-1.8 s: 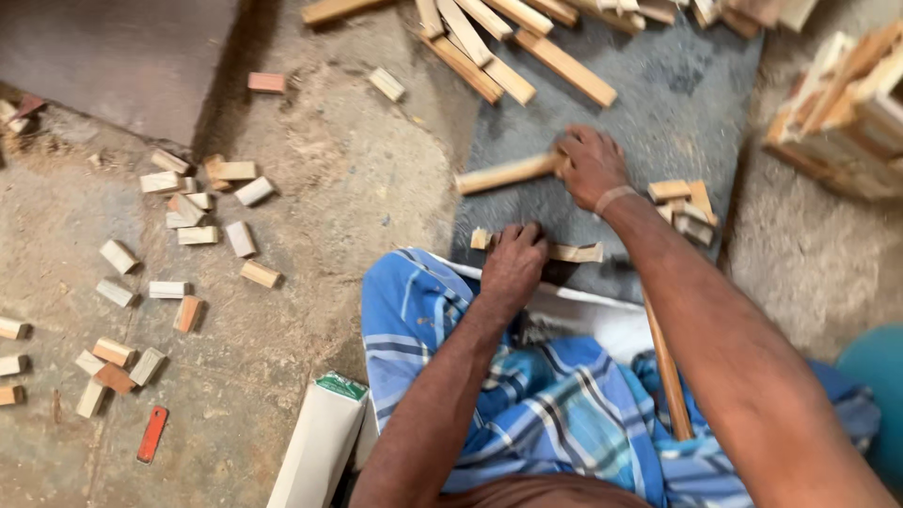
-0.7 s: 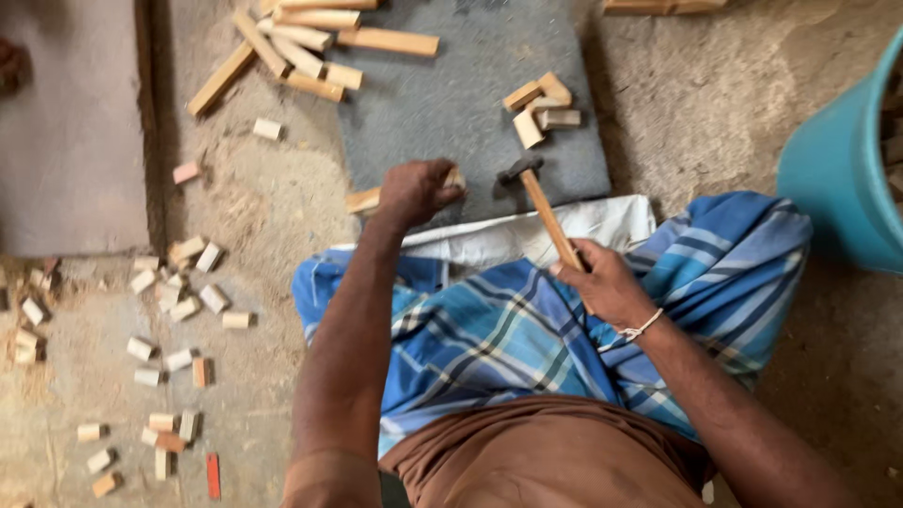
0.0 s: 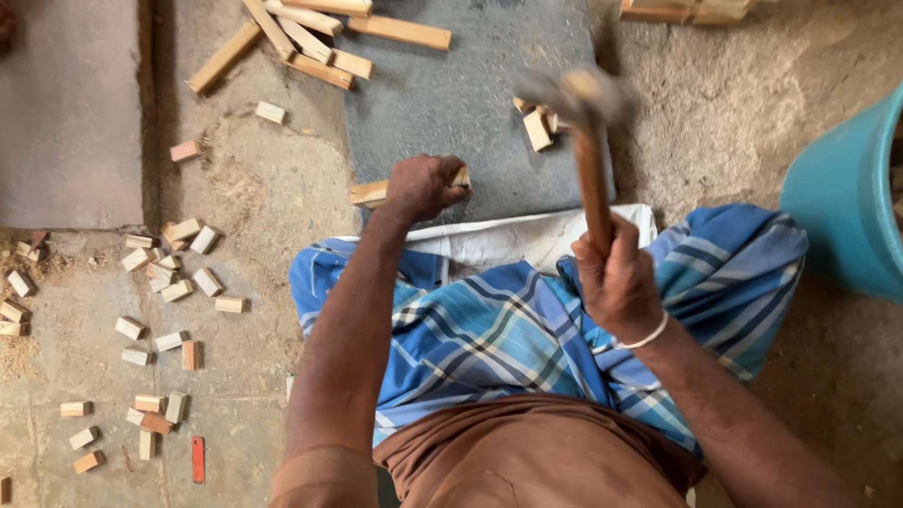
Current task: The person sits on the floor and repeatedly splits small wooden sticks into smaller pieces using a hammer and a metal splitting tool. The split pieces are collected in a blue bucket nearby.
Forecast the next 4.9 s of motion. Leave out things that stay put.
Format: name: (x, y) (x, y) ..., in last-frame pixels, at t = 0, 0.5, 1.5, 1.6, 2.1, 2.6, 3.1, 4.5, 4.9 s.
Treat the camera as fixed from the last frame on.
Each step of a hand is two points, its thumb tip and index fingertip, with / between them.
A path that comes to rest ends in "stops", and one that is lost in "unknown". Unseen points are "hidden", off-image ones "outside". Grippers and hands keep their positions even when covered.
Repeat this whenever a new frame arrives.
hammer with wooden handle: (590, 169) (606, 178) (559, 231) (558, 231) (549, 206) (533, 150) (552, 201) (568, 274) (568, 274)
tan wooden stick: (320, 71) (320, 71) (320, 71) (320, 71) (320, 71) (320, 71) (320, 71) (320, 72) (398, 127)
pale wooden stick: (348, 62) (348, 62) (348, 62) (348, 62) (348, 62) (348, 62) (348, 62) hidden (410, 110)
left hand: (468, 193)/(461, 170) (467, 189)/(463, 171) (453, 180)/(432, 132) (459, 179)/(444, 146) (461, 179)/(448, 156) (465, 176)/(454, 154) (472, 172)/(451, 164) (505, 196)/(470, 159) (507, 190)/(475, 158)
right hand: (569, 247)/(586, 220) (559, 250)/(575, 245) (561, 270)/(564, 287) (560, 270)/(564, 288) (558, 256)/(568, 267) (556, 216)/(574, 201) (565, 260)/(574, 268) (359, 103)/(363, 64) (461, 141)/(455, 114)

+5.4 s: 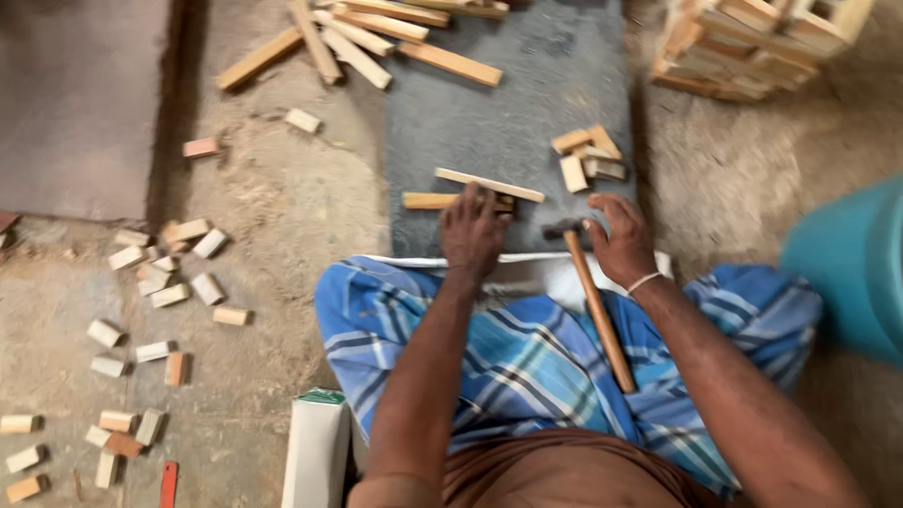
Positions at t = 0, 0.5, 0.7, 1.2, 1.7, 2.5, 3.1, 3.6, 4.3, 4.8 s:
hammer with wooden handle: (595, 303) (595, 303) (595, 303) (595, 303) (595, 303) (595, 303) (604, 293) (586, 278) (602, 268) (624, 247)
tan wooden stick: (440, 202) (475, 223) (455, 237) (451, 241) (449, 240) (417, 234) (422, 229) (415, 226) (450, 200) (466, 224)
small cream wooden block: (573, 174) (569, 168) (582, 188) (566, 239) (513, 231) (502, 231) hidden hidden (472, 170) hidden
left hand: (508, 219)/(492, 190) (434, 187)/(462, 184) (415, 190)/(444, 178) (429, 202)/(442, 200) (438, 200)/(434, 195) (499, 245)/(494, 223) (494, 243)/(492, 221) (493, 239)/(481, 229) (474, 198)/(462, 180) (445, 220)/(432, 195)
right hand: (588, 220)/(590, 200) (565, 179)/(572, 159) (586, 191)/(582, 177) (585, 238)/(562, 224) (526, 233)/(524, 218) (507, 244)/(499, 214) (587, 314)/(577, 308) (582, 304)/(596, 302) (592, 300)/(607, 300) (594, 190)/(609, 166)

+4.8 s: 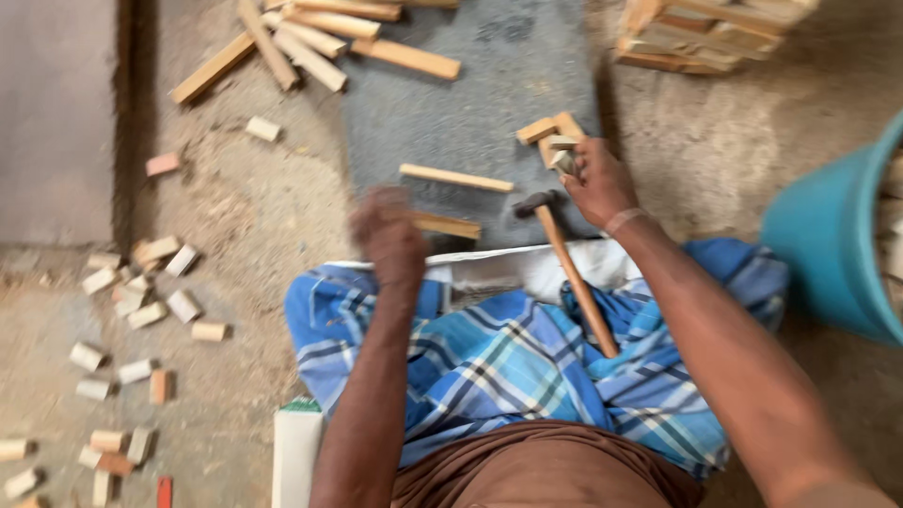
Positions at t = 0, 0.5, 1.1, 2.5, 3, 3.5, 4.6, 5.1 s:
hammer with wooden handle: (570, 272) (570, 272) (570, 272) (535, 249) (599, 296) (599, 296) (559, 262) (563, 227)
tan wooden stick: (435, 223) (394, 192) (389, 230) (391, 228) (427, 224) (431, 210) hidden hidden
pale wooden stick: (456, 178) (456, 178) (456, 178) (456, 178) (456, 178) (529, 174) (385, 205) (384, 206)
small greyish wooden block: (564, 164) (483, 230) (485, 227) hidden (488, 211) (482, 197) hidden hidden
left hand: (417, 219)/(400, 194) (425, 198)/(401, 174) (474, 239)/(468, 218) (476, 233)/(469, 213) (486, 253)/(476, 217) (460, 218)/(459, 193) (473, 212)/(463, 191) (470, 212)/(463, 196)
right hand: (566, 178)/(579, 153) (489, 247)/(485, 213) (492, 241)/(490, 210) (568, 303)/(587, 299) (512, 193)/(520, 154) (567, 202)/(553, 206) (566, 294)/(553, 279) (575, 288)/(575, 274)

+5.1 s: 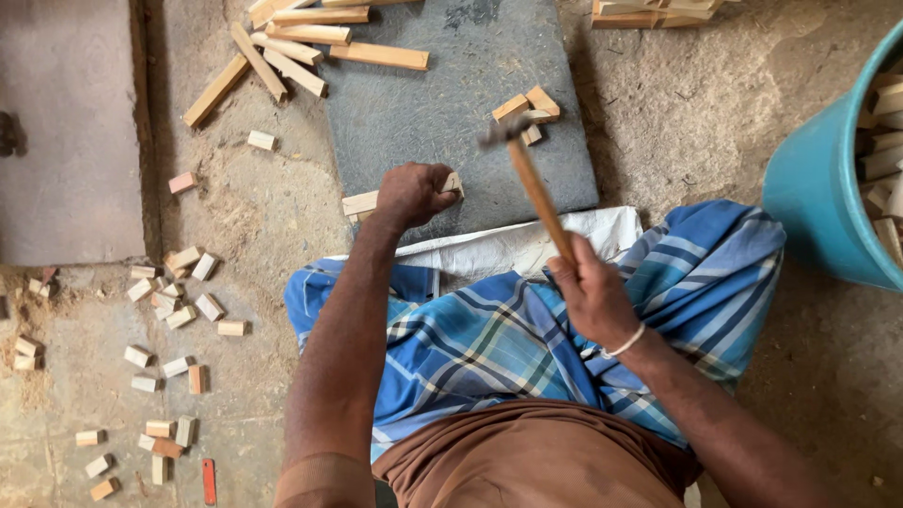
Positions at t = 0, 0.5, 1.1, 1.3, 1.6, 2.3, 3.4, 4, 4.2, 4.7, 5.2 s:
hammer with wooden handle: (540, 202) (551, 174) (602, 238) (586, 222) (586, 227) (537, 214) (510, 190) (549, 189) (553, 230) (539, 236) (511, 239)
tan wooden stick: hidden hidden (427, 178) (414, 188) (414, 190) hidden hidden (406, 180) (413, 180) (456, 156) outside
pale wooden stick: (372, 200) (376, 199) (404, 173) (401, 175) (407, 173) (375, 201) (378, 196) (391, 207) (411, 225) (477, 194) (624, 35)
left hand: (457, 198)/(449, 183) (460, 194)/(451, 182) (397, 152)/(382, 134) (362, 173)/(360, 173) (375, 193)/(353, 178) (456, 194)/(450, 174) (455, 191)/(454, 174) (468, 199)/(460, 176) (488, 228)/(467, 187) (480, 213)/(452, 172) (460, 179)/(422, 156)
right hand: (556, 262)/(558, 248) (568, 243)/(579, 223) (605, 291)/(610, 300) (576, 262)/(585, 270) (587, 271)/(595, 284) (549, 270)/(551, 290) (556, 234)/(572, 225) (576, 258)/(592, 261) (583, 278)/(579, 292) (548, 290)/(570, 252) (643, 87)/outside

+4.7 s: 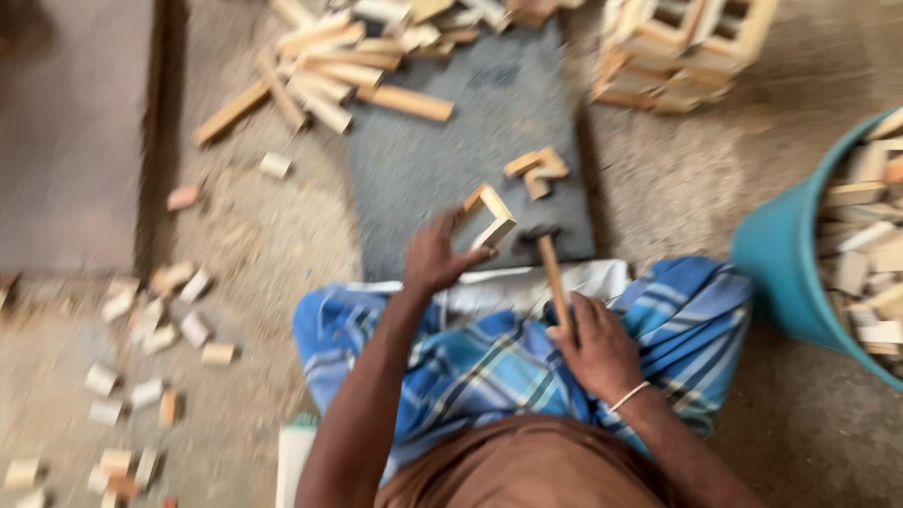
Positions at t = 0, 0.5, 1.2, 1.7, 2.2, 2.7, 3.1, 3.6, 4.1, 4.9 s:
hammer with wooden handle: (553, 282) (541, 285) (541, 285) (541, 285) (541, 285) (541, 285) (541, 285) (541, 285) (562, 289) (526, 246)
tan wooden stick: (470, 200) (674, 93) hidden hidden hidden hidden hidden hidden hidden hidden
pale wooden stick: (487, 237) (629, 119) hidden hidden hidden hidden hidden hidden hidden hidden
orange-brown wooden stick: (405, 102) (405, 102) (403, 103) (434, 217) (430, 224) (384, 241) (406, 214) (377, 255) (378, 261) (380, 263)
small pale wooden block: (547, 172) (547, 172) (547, 172) (547, 172) (548, 174) (483, 236) (467, 241) (461, 248) hidden hidden
left hand: (488, 255)/(463, 214) (467, 221)/(433, 196) (474, 221)/(434, 200) (465, 235)/(457, 215) (480, 245)/(455, 213) (405, 238)/(391, 233) (433, 226)/(408, 198) (458, 259)/(451, 235) stops
right hand: (549, 332)/(570, 298) (640, 161)/(689, 92) (445, 136)/(453, 104) (481, 244)/(487, 220) (551, 174)/(544, 180) (490, 243)/(492, 234) (493, 249)/(464, 249) (466, 256)/(455, 235) (557, 301)/(561, 285) (545, 296)/(561, 281)

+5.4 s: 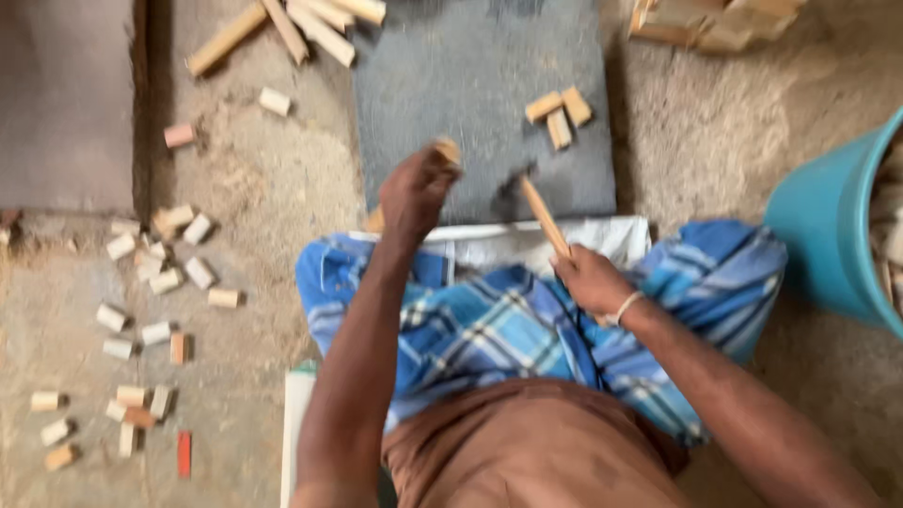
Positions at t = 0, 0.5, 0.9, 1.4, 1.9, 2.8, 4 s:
hammer with wooden handle: (545, 219) (571, 255) (571, 255) (571, 255) (571, 255) (549, 249) (566, 220)
orange-brown wooden stick: (416, 183) (432, 195) (439, 189) (432, 186) (404, 179) (385, 200) (401, 186)
small pale wooden block: hidden (450, 172) hidden hidden hidden hidden (366, 173)
small orange wooden block: (543, 106) (543, 106) (544, 107) (507, 125) (505, 158) hidden (468, 144)
left hand: (448, 171)/(432, 148) (450, 204)/(431, 174) (401, 181)/(384, 168) (473, 200)/(476, 182) (465, 172)/(449, 138) (471, 200)/(464, 176) (477, 191)/(476, 161)
right hand: (554, 257)/(571, 261) (530, 179)/(535, 150) (558, 133)/(549, 104) (521, 132)/(513, 106) (513, 176)/(505, 150) (543, 272)/(540, 282) (573, 269)/(583, 262)

